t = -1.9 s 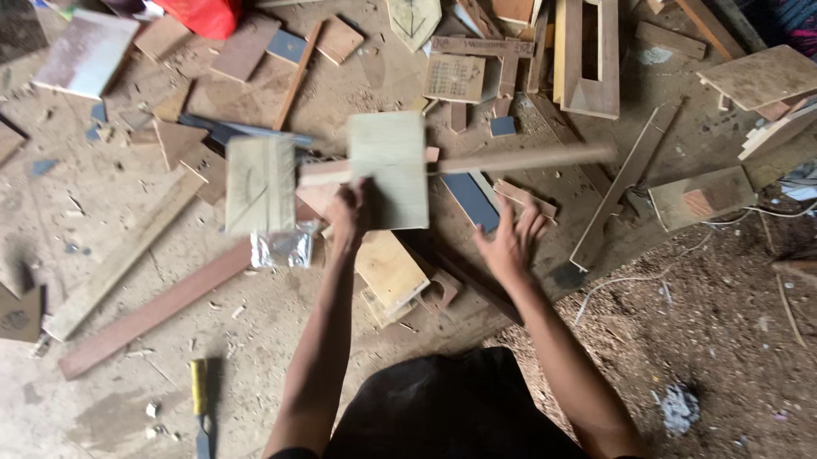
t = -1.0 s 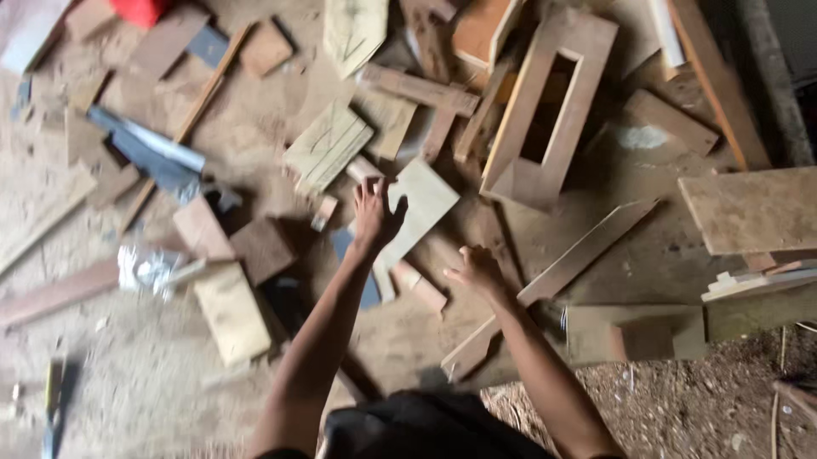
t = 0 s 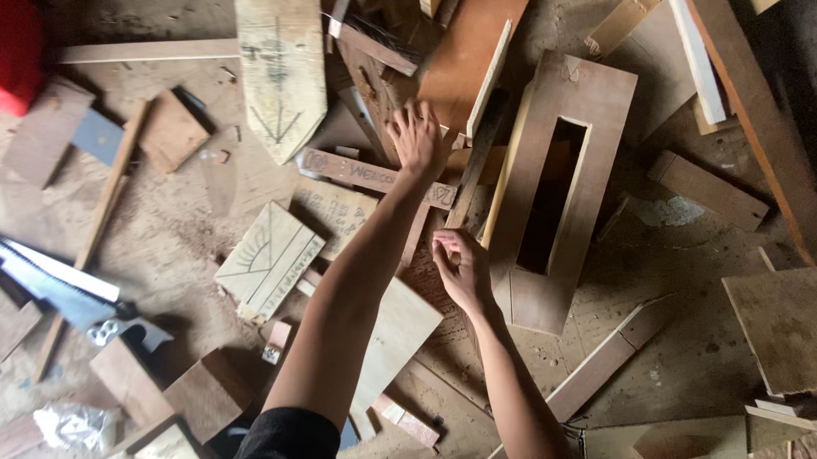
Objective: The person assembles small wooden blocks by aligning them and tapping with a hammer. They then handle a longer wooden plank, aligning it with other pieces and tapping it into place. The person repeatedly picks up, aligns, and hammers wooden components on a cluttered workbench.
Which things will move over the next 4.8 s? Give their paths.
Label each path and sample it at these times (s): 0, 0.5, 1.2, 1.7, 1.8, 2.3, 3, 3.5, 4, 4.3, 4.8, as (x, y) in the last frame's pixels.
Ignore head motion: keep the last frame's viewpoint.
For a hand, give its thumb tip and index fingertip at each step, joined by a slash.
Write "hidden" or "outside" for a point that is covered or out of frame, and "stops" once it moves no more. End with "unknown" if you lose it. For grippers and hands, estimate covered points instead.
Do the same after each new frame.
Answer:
orange-brown rectangular plywood panel: (468, 57) (444, 70) outside outside outside outside outside outside outside outside outside
pale wooden block assembly: (166, 446) (166, 446) outside outside stops
left hand: (453, 135)/(421, 101) (414, 98)/(409, 119) outside outside outside outside/(239, 452) outside outside outside outside outside
right hand: (433, 247)/(433, 237) (429, 254)/(427, 249) outside outside/(284, 438) outside/(285, 433) outside outside outside outside outside outside

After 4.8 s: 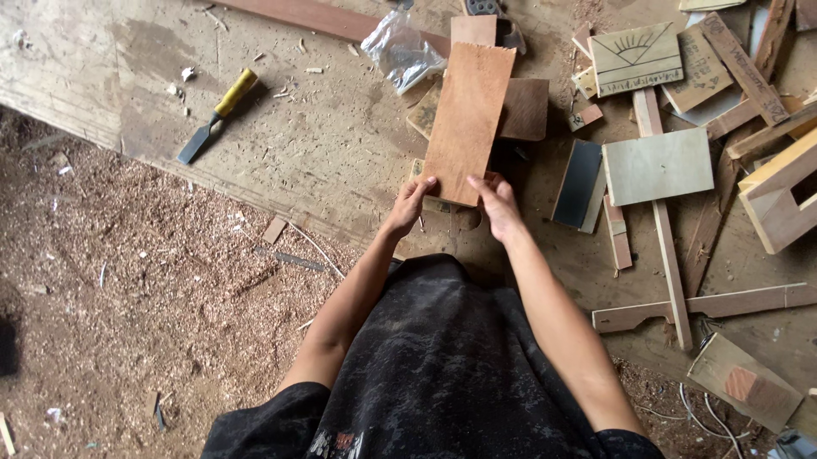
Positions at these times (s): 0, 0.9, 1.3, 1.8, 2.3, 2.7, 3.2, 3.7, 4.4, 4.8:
orange-brown rectangular plywood panel: (467, 124) (462, 128) (464, 127) (468, 127) (466, 128) (465, 126) (465, 127) (450, 126) (436, 113) (359, 119)
pale wooden block assembly: (417, 168) (417, 168) (417, 168) (417, 168) (417, 168) (417, 168) (417, 168) (484, 143) (436, 202) (377, 204)
left hand: (430, 180)/(429, 197) (429, 189)/(439, 195) (412, 179)/(434, 178) (432, 184)/(438, 198) (432, 185)/(436, 200) (431, 184)/(441, 193) (429, 182)/(437, 195) (413, 186)/(418, 176) (407, 181)/(407, 161) (352, 190)/(344, 167)
right hand: (469, 177)/(476, 176) (462, 177)/(466, 171) (465, 178)/(476, 170) (472, 175)/(487, 169) (471, 197)/(465, 187) (470, 197)/(466, 188) (471, 191)/(488, 174) (455, 185)/(473, 180) (454, 178)/(447, 168) (388, 175)/(384, 175)

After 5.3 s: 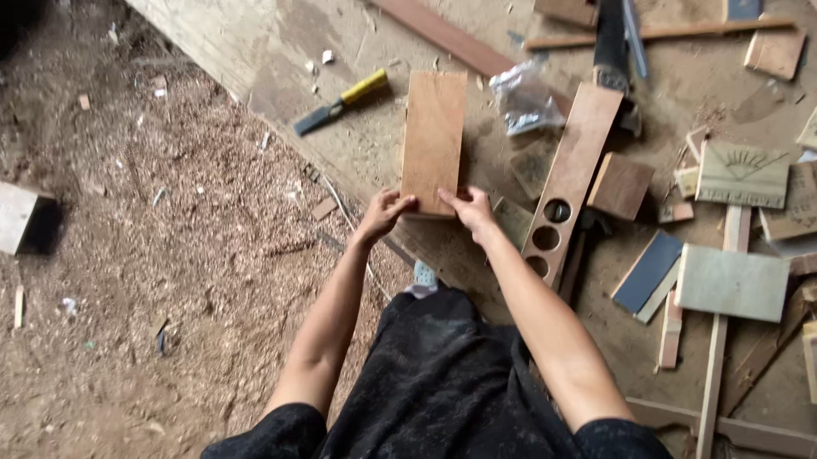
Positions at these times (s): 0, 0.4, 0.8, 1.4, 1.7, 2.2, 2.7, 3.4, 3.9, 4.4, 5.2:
left hand: (413, 200)/(408, 197) (412, 195)/(421, 199) (404, 190)/(419, 197) (407, 195)/(415, 194) (410, 198)/(416, 194) (411, 200)/(416, 193) (411, 200)/(416, 193) (414, 199)/(414, 201) (411, 200)/(415, 200) (406, 197)/(413, 198) (459, 193)/(452, 174)
right hand: (440, 193)/(460, 193) (446, 193)/(442, 190) (446, 194)/(442, 192) (451, 195)/(465, 173) (449, 202)/(461, 172) (449, 203)/(462, 172) (450, 203)/(462, 172) (452, 202)/(462, 182) (451, 203)/(464, 182) (459, 200)/(462, 185) (514, 207)/(509, 190)

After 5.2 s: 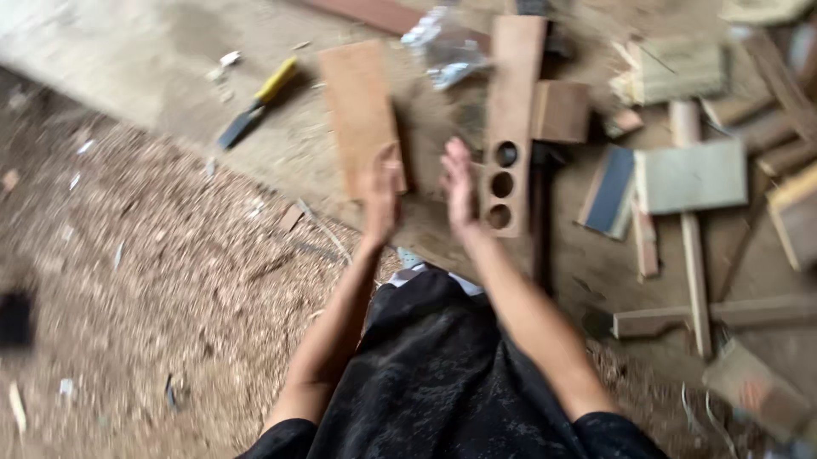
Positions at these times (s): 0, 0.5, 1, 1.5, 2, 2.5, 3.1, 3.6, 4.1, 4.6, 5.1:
orange-brown rectangular plywood panel: (361, 119) (361, 119) (361, 119) (361, 119) (361, 119) (361, 119) (361, 119) (361, 119) (361, 119) (361, 119) (344, 94)
plank with three round holes: (512, 124) (516, 117) (558, 93) (621, 9) stops
clear plastic bag of nails: (446, 47) (446, 47) (446, 47) (446, 47) (492, 61) (517, 42) (480, 24) stops
small metal nail: hidden hidden hidden hidden hidden hidden hidden (426, 95) (338, 107) hidden hidden
left hand: (393, 164)/(380, 145) (503, 167)/(484, 154) (501, 140)/(503, 147) (432, 112)/(432, 104) (450, 89)/(460, 81) (459, 60)/(445, 46) (463, 114)/(456, 108) (429, 103)/(428, 98) (340, 113)/(342, 111) (331, 149)/(329, 143) (336, 158)/(341, 155)
right hand: (456, 162)/(449, 144) (509, 186)/(504, 175) (513, 170)/(556, 141) (521, 126)/(538, 106) (516, 59)/(499, 66) (519, 71)/(518, 71) (506, 123)/(511, 117) (470, 101)/(471, 99) (472, 72)/(475, 73) (416, 133)/(415, 132) (382, 156)/(385, 145)

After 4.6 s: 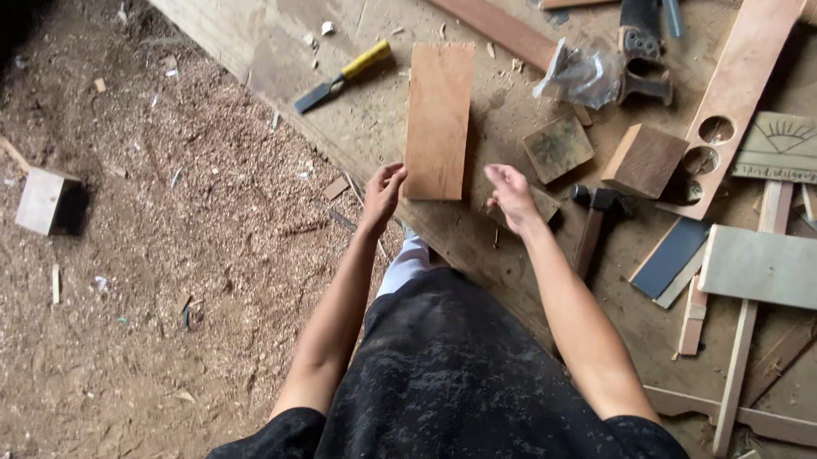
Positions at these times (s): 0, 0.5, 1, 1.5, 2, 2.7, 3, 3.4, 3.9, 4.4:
left hand: (404, 169)/(402, 162) (405, 178)/(410, 175) (403, 179)/(391, 168) (404, 154)/(397, 144) (410, 105)/(401, 89) (413, 93)/(407, 75) (413, 93)/(407, 74) (415, 91)/(408, 71) (406, 147)/(410, 146) (397, 170)/(404, 170)
right hand: (488, 170)/(486, 168) (450, 185)/(454, 174) (472, 178)/(463, 174) (483, 148)/(479, 168) (471, 111)/(487, 113) (464, 99)/(479, 105) (464, 98)/(479, 105) (465, 97)/(482, 103) (469, 156)/(487, 162) (467, 167)/(476, 176)

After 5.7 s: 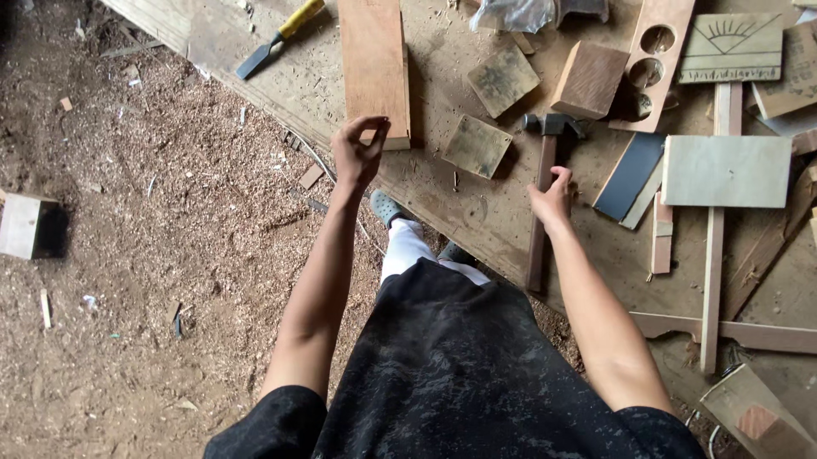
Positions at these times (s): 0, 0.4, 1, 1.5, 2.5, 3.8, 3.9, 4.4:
claw hammer with dark wooden handle: (543, 198) (543, 198) (541, 190) (516, 163) (422, 129) (424, 141) stops
small metal nail: (387, 122) (392, 127) (396, 124) (390, 125) (390, 121) (350, 109) stops
left hand: (386, 125)/(387, 119) (393, 129)/(392, 127) (396, 126)/(394, 125) (390, 125)/(387, 124) (391, 125)/(392, 123) (357, 116)/(356, 113) (351, 117)/(349, 112) (349, 113)/(350, 110)
right hand: (532, 186)/(557, 169) (533, 180)/(557, 164) (532, 184)/(557, 168) (500, 152)/(508, 140) (440, 148)/(448, 146) (432, 119)/(442, 101) (403, 113)/(416, 90) (400, 114)/(412, 85)

